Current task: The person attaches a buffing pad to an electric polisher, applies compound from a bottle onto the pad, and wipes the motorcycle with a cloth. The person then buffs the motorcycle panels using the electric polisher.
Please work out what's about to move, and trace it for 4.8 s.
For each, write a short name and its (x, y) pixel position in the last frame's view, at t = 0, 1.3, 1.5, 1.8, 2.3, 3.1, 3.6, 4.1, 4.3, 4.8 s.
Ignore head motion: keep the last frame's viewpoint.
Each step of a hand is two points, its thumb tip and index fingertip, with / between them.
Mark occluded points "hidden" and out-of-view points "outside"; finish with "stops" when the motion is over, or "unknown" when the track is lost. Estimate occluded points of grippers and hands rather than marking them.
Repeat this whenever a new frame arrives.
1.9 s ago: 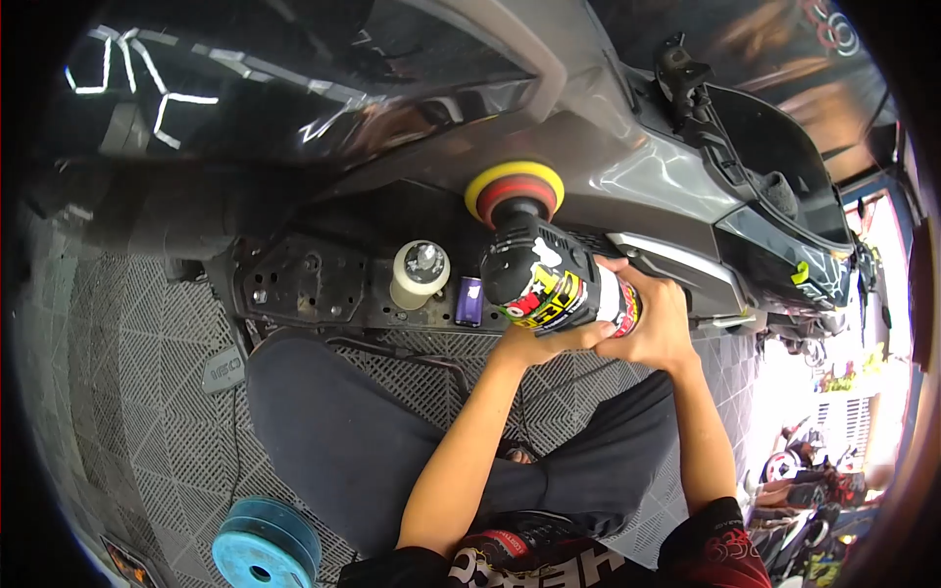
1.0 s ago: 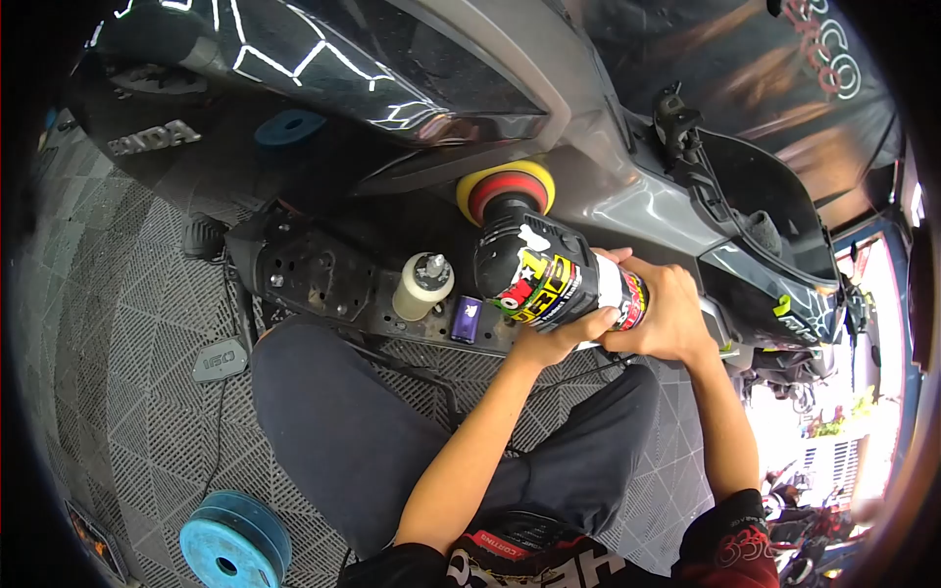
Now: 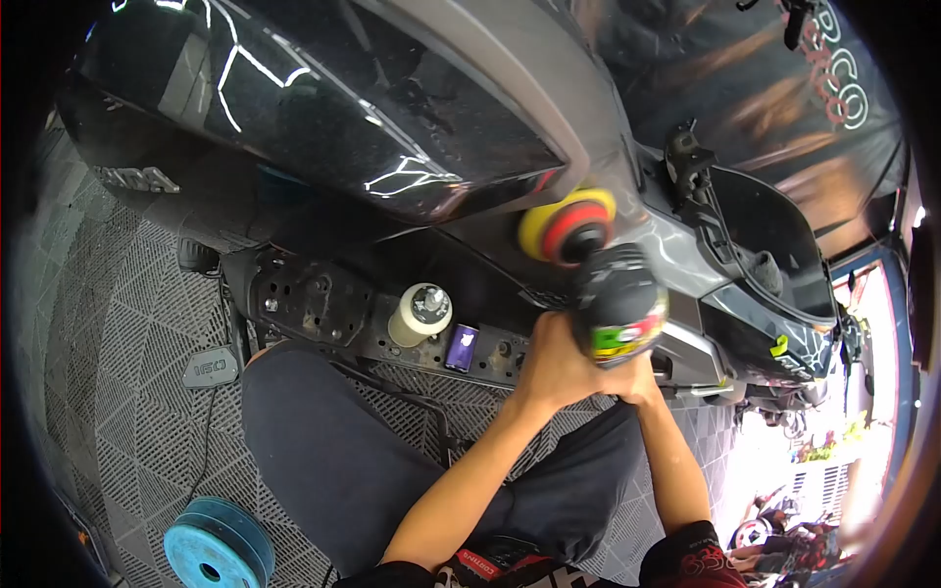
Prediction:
sticker-covered electric polisher with yellow pad: (609, 291) (631, 359) (639, 364) (549, 343) (558, 303) (399, 324) (414, 314) (384, 332) (406, 314) (344, 336)
left hand: (642, 353)/(626, 320) (674, 405)/(686, 359) (682, 412)/(692, 371) (604, 385)/(620, 341) (615, 368)/(606, 321) (444, 401)/(402, 321) (482, 398)/(441, 323) (413, 402)/(354, 337) (472, 391)/(426, 324) (410, 414)/(338, 338)
right hand: (590, 384)/(602, 311) (675, 412)/(689, 370) (682, 420)/(696, 379) (606, 403)/(624, 353) (576, 391)/(585, 343) (329, 437)/(314, 371) (332, 446)/(322, 360) unknown

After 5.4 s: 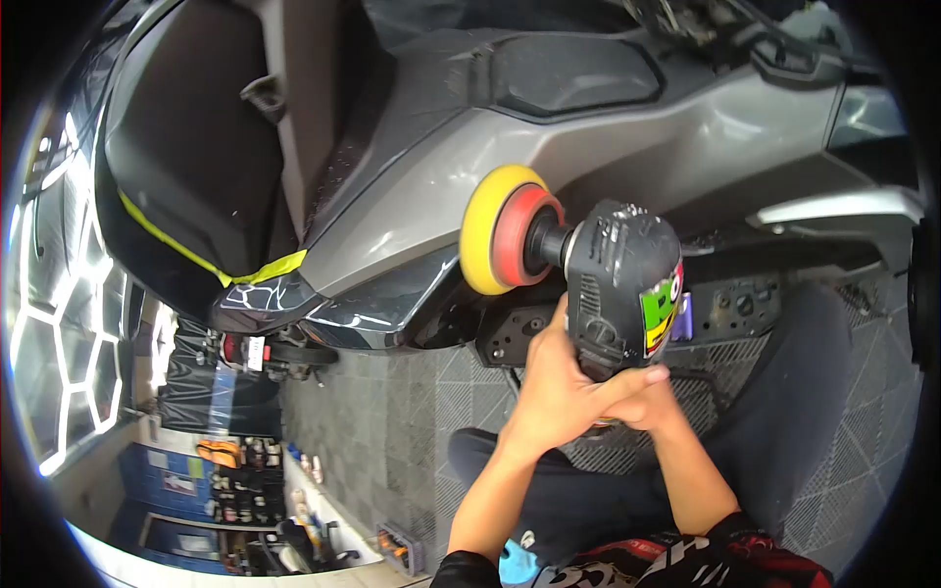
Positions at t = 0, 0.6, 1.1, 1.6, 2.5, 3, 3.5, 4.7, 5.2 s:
sticker-covered electric polisher with yellow pad: (606, 279) (581, 177) (454, 195) (433, 246) (344, 293) (524, 280) (544, 344) (530, 375) (532, 370)
left hand: (656, 371)/(614, 298) (611, 261)/(630, 190) (428, 222)/(470, 173) (383, 338)/(380, 263) (292, 406)/(290, 329) (559, 405)/(557, 315) (583, 459)/(583, 362) (560, 413)/(538, 380) (566, 400)/(539, 377)
right hand: (584, 406)/(584, 347) (654, 322)/(700, 241) (507, 355)/(579, 242) (525, 444)/(550, 254) (384, 462)/(394, 297) (576, 455)/(578, 330) (558, 468)/(568, 400) (525, 448)/(515, 415) (531, 441)/(516, 413)

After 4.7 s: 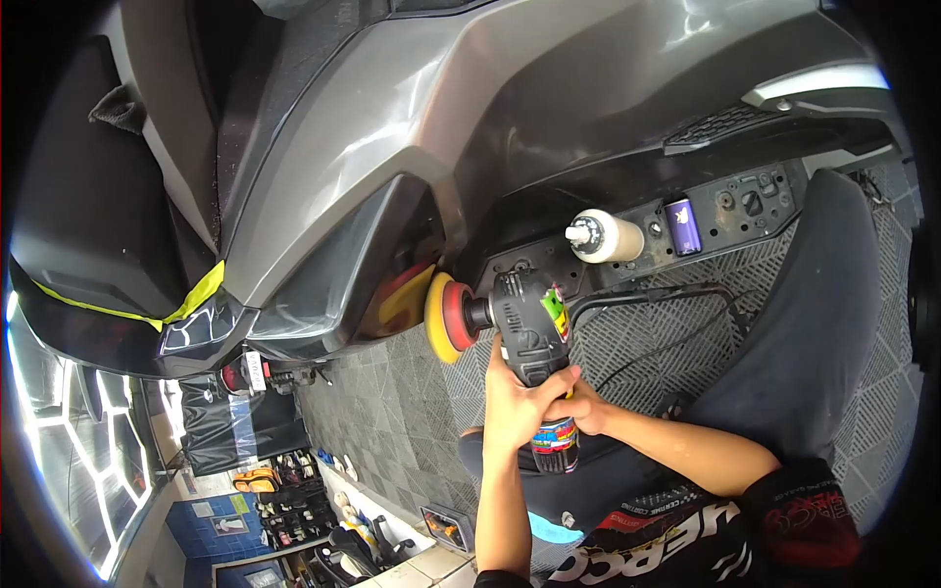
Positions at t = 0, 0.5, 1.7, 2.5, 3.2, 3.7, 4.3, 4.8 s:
sticker-covered electric polisher with yellow pad: (526, 331) (528, 324) (510, 339) (512, 360) (403, 297) (209, 397) (331, 445) (247, 458)
left hand: (572, 369)/(538, 335) (576, 353)/(538, 331) (567, 390)/(535, 335) (559, 413)/(520, 347) outside/(498, 394) (189, 494)/(171, 444) (371, 569)/(398, 502) (228, 453)/(204, 414)
right hand: (542, 416)/(521, 379) (546, 407)/(522, 377) (518, 439)/(496, 385) (520, 449)/(495, 387) (558, 553)/(605, 369) (283, 542)/(276, 465) outside/(399, 505) (282, 535)/(281, 458)

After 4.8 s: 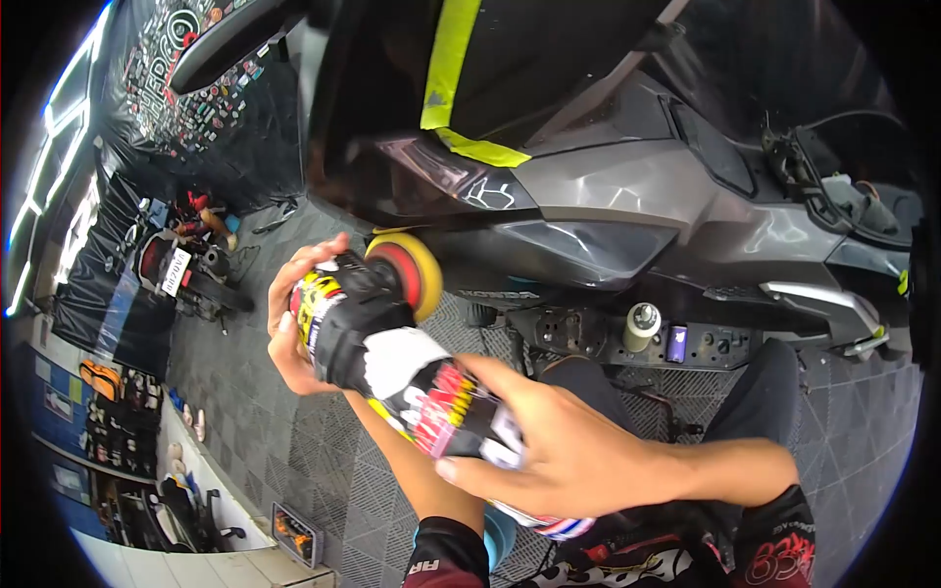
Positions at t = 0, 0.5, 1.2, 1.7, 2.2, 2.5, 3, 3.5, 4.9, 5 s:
sticker-covered electric polisher with yellow pad: (385, 353) (352, 332) (450, 362) (586, 387) (476, 362) (576, 398) (419, 370) (438, 371) (465, 380) (506, 387)
left hand: (285, 334)/(306, 262) (268, 310)/(275, 251) (297, 316)/(316, 235) (453, 363)/(520, 250) (303, 315)/(337, 220) (511, 386)/(567, 317) (356, 388)/(339, 347) (366, 389)/(343, 351) (405, 406)/(388, 365) (440, 425)/(430, 381)
right hand: (455, 469)/(461, 368) (438, 448)/(425, 345) (597, 495)/(561, 361) (647, 518)/(633, 396) (590, 502)/(564, 357) (616, 520)/(601, 433) (505, 461)/(502, 360) (524, 452)/(517, 350) (539, 443)/(526, 355) (587, 447)/(572, 364)

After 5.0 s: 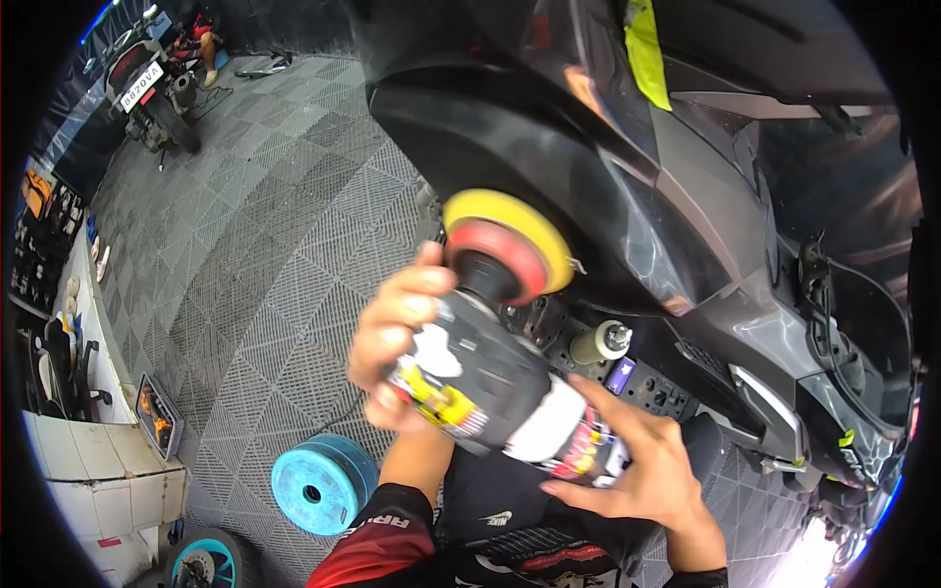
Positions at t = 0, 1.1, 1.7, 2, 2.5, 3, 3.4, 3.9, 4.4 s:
sticker-covered electric polisher with yellow pad: (497, 379) (540, 387) (479, 355) (473, 349) (503, 376) (597, 436) (668, 435) (792, 438) (814, 416)
left hand: (381, 402)/(399, 336) (435, 404)/(483, 354) (414, 355)/(426, 297) (411, 354)/(421, 295) (415, 394)/(430, 327) (472, 478)/(568, 391) (451, 348)/(615, 100) (881, 199)/(816, 165) (661, 513)/(654, 459)
right hand: (553, 480)/(581, 376) (585, 474)/(612, 390) (523, 433)/(539, 345) (525, 432)/(537, 345) (570, 449)/(583, 364) (609, 520)/(644, 418) (691, 552)/(657, 441) (809, 488)/(744, 489) (810, 478)/(776, 463)

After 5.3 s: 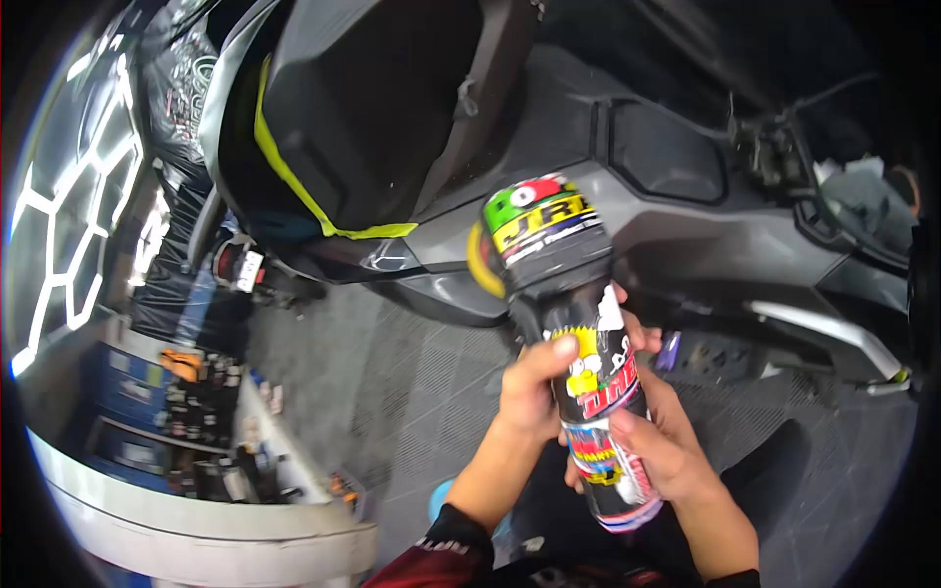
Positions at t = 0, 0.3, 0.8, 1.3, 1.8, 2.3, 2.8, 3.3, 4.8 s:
sticker-covered electric polisher with yellow pad: (573, 316) (549, 318) (409, 335) (375, 336) (339, 357) (317, 350) (313, 338) (308, 326) (335, 365)
left hand: (562, 343)/(627, 287) (540, 351)/(605, 315) (385, 382)/(461, 357) (355, 384)/(412, 389) (321, 422)/(350, 385) (297, 413)/(323, 389) (304, 414)/(323, 392) (290, 412)/(317, 390) (296, 416)/(341, 402)
right hand: (611, 417)/(581, 368) (560, 416)/(568, 370) (386, 420)/(467, 412) (331, 410)/(388, 409) (292, 409)/(328, 389) (273, 405)/(311, 386) (290, 412)/(294, 385) (286, 406)/(278, 407) (281, 402)/(332, 399)

